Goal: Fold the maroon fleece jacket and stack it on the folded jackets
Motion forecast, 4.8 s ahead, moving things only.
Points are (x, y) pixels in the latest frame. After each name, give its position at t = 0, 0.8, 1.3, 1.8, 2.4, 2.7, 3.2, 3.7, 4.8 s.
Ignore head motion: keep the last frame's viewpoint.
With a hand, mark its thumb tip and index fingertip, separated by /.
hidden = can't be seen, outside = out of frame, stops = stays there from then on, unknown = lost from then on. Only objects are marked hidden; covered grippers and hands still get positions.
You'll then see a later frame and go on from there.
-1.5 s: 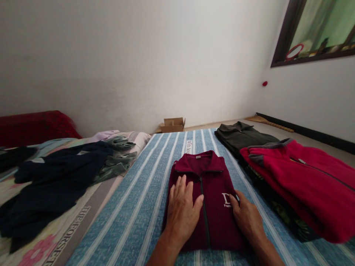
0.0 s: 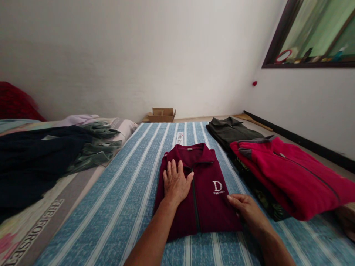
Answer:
right hand: (227, 197)/(228, 208) (225, 187)/(229, 200) (217, 179)/(222, 187) (219, 179)/(223, 187) (221, 180)/(225, 189) (231, 196)/(232, 205) (235, 232)/(237, 234) (232, 225)/(239, 231) (228, 220)/(236, 233)

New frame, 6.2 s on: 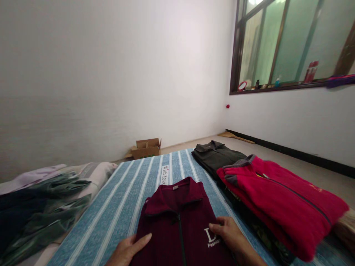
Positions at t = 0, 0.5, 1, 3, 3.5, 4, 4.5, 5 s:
maroon fleece jacket: (180, 231) (183, 224) (202, 150) (220, 158) stops
left hand: (151, 232)/(155, 234) (159, 221)/(157, 215) (180, 146)/(178, 143) (189, 229)/(187, 227) (166, 258)/(167, 249) (165, 259)/(168, 249) (163, 261)/(168, 250) (164, 254)/(168, 244)
right hand: (208, 227)/(208, 228) (208, 211)/(204, 207) (214, 137)/(213, 135) (173, 207)/(174, 205) (167, 246)/(164, 246) (166, 244)/(162, 248) (166, 243)/(162, 249) (167, 239)/(161, 246)

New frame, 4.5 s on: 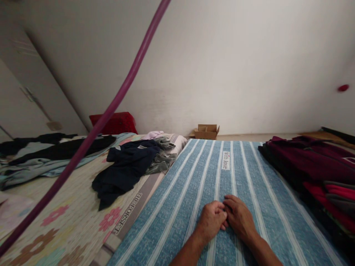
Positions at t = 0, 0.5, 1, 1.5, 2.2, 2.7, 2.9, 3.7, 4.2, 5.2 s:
left hand: (225, 216)/(228, 211) (226, 211)/(229, 207) stops

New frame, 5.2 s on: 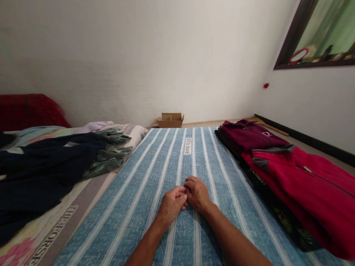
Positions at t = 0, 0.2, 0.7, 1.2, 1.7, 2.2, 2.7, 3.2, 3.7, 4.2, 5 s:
left hand: (187, 197)/(189, 191) (187, 197)/(189, 192) (187, 197)/(188, 192) (187, 196)/(186, 195) (186, 199)/(187, 196) (187, 198)/(186, 195) (185, 197)/(185, 193) (185, 197)/(186, 194) (182, 200)/(185, 196) (168, 192)/(168, 189) (42, 189)/(28, 170)
right hand: (188, 188)/(182, 191) (187, 189)/(182, 192) (186, 190)/(183, 192) (187, 201)/(182, 190) (188, 203)/(183, 191) (187, 202)/(182, 192) (188, 202)/(182, 195) (188, 203)/(183, 193) (185, 202)/(179, 197) (183, 200)/(179, 196) (182, 200)/(178, 197)

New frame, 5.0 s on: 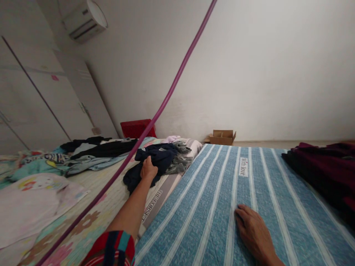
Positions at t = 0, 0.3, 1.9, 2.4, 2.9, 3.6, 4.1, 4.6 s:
navy garment with grey patches: (151, 161) (150, 160) (182, 206) (208, 204) (213, 210) stops
left hand: (154, 168)/(151, 156) (155, 163)/(156, 163) (207, 183)/(208, 184) (301, 255)/(292, 247) (228, 184)/(228, 183) (197, 180)/(196, 178) stops

